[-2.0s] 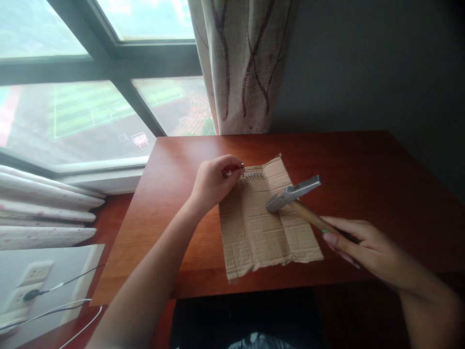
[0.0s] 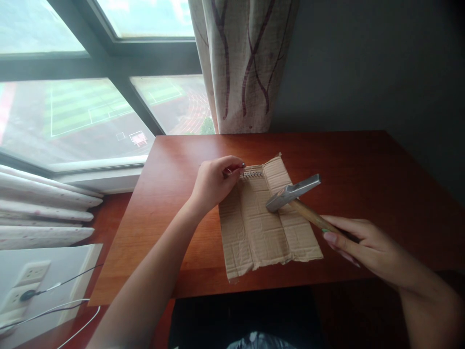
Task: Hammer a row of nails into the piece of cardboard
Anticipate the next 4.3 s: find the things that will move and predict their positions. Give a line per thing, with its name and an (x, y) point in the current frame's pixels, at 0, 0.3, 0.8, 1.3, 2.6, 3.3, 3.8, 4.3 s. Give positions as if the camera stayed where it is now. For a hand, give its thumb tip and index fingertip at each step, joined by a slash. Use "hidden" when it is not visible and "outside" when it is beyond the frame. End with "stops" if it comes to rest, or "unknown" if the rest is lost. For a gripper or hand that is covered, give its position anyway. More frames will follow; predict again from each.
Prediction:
wooden-handled hammer: (304, 211) (304, 211) (303, 211) (303, 211) (303, 211) (300, 189) (273, 157) (271, 160)
right hand: (323, 234)/(306, 220) (322, 234)/(306, 219) (324, 235)/(306, 219) (323, 233)/(306, 219) (323, 234)/(306, 219) (318, 215)/(303, 200) (294, 177)/(278, 171) (290, 182)/(274, 173)

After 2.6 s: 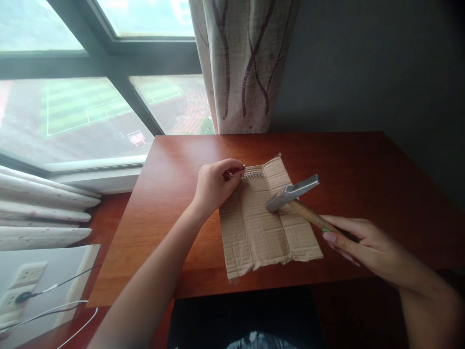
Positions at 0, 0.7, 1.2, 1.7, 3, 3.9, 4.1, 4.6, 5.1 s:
wooden-handled hammer: (303, 211) (300, 190) (274, 157) (272, 161) (272, 161) (270, 160) (275, 156) (277, 156) (278, 158)
left hand: (241, 172)/(243, 172) (242, 172)/(244, 172) (242, 173)/(245, 171) (241, 172)/(244, 173) (241, 173)/(245, 173) (241, 173)/(244, 173) (241, 173)/(244, 172) (239, 173)/(241, 168) (245, 207)/(252, 202)
right hand: (323, 234)/(306, 219) (318, 215)/(303, 200) (294, 178)/(279, 172) (290, 183)/(275, 173) (293, 182)/(275, 172) (290, 180)/(273, 170) (293, 178)/(276, 169) (297, 178)/(282, 171) (297, 180)/(284, 173)

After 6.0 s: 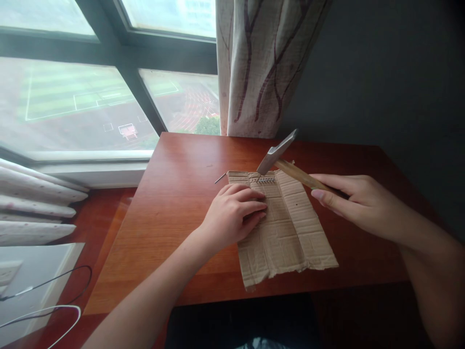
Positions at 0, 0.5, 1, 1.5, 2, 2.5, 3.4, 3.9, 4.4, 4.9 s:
wooden-handled hammer: (291, 170) (292, 170) (287, 175) (281, 176) (282, 178) (299, 177) (321, 194) (317, 200) (312, 199) (309, 201)
small steel nail: (221, 178) (221, 178) (221, 178) (221, 178) (221, 178) (221, 178) (222, 170) (223, 165) (253, 174) (254, 175)
left hand: (265, 212)/(267, 210) (265, 212)/(268, 211) (265, 213)/(267, 210) (265, 212)/(267, 210) (265, 213)/(267, 210) (261, 209)/(267, 207) (219, 180)/(224, 182) (224, 162)/(218, 158) (251, 176)/(252, 175) (253, 177)/(252, 176)
right hand: (310, 193)/(292, 180) (310, 193)/(293, 182) (305, 197)/(287, 184) (301, 198)/(285, 187) (300, 198)/(284, 188) (317, 200)/(303, 189) (340, 222)/(323, 207) (337, 225)/(318, 211) (331, 224)/(313, 211) (329, 224)/(311, 211)

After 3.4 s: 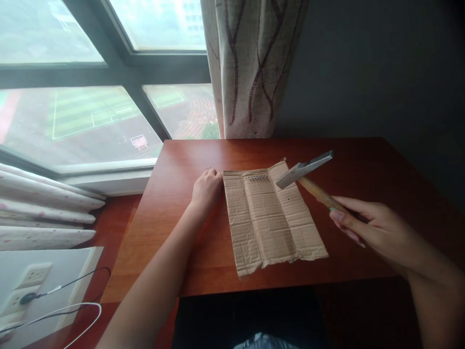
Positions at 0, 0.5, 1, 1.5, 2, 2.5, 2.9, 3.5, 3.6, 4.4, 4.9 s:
wooden-handled hammer: (312, 188) (308, 194) (303, 193) (301, 196) stops
small steel nail: (215, 170) (214, 165) (244, 172) (244, 174) stops
left hand: (217, 181)/(223, 182) (216, 162)/(211, 160) (243, 174)/(244, 174) (245, 175)/(244, 174) stops
right hand: (329, 213)/(316, 201) (327, 217)/(311, 205) (321, 216)/(306, 205) (319, 216)/(305, 206) stops

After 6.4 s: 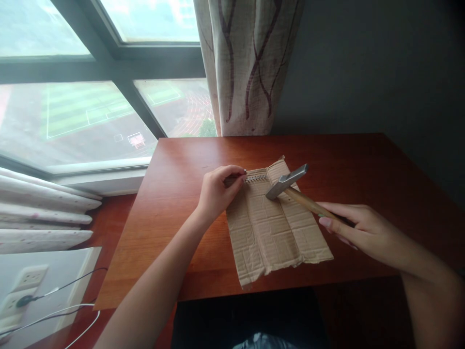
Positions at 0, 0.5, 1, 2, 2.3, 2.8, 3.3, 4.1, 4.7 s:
wooden-handled hammer: (298, 197) (301, 193) (291, 174) (274, 162) (275, 163) (273, 170) (277, 169) (279, 171) (278, 166)
left hand: (244, 178)/(244, 177) (244, 179)/(246, 178) (244, 178)/(246, 178) (243, 178)/(246, 178) (243, 178)/(246, 178) (244, 180)/(246, 180) (246, 184)/(244, 166) (250, 196)/(247, 179) (249, 197)/(244, 175)
right hand: (318, 219)/(303, 208) (320, 216)/(305, 205) (313, 198)/(297, 186) (294, 184)/(276, 175) (295, 184)/(277, 175) (296, 189)/(278, 182) (299, 189)/(280, 178) (298, 191)/(280, 176) (296, 187)/(281, 178)

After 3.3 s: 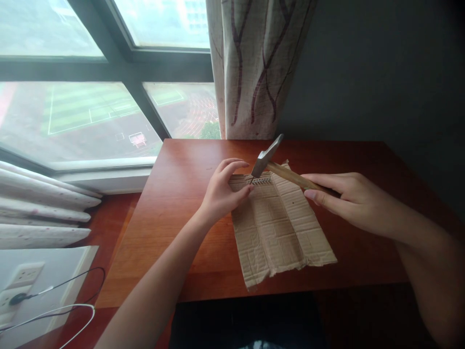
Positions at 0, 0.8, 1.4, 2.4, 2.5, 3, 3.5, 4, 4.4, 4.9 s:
wooden-handled hammer: (283, 173) (285, 174) (284, 170) (282, 177) (282, 177) (279, 177) (277, 178) (275, 180) (277, 179) (295, 172)
left hand: (251, 186)/(250, 169) (255, 198)/(251, 182) (254, 199)/(248, 178) stops
right hand: (305, 193)/(285, 182) (304, 194)/(286, 179) (302, 191)/(286, 181) (299, 198)/(282, 187) (298, 198)/(282, 185) (298, 199)/(281, 184) (296, 197)/(279, 185) (294, 199)/(278, 186) (294, 198)/(278, 187) (310, 195)/(300, 184)

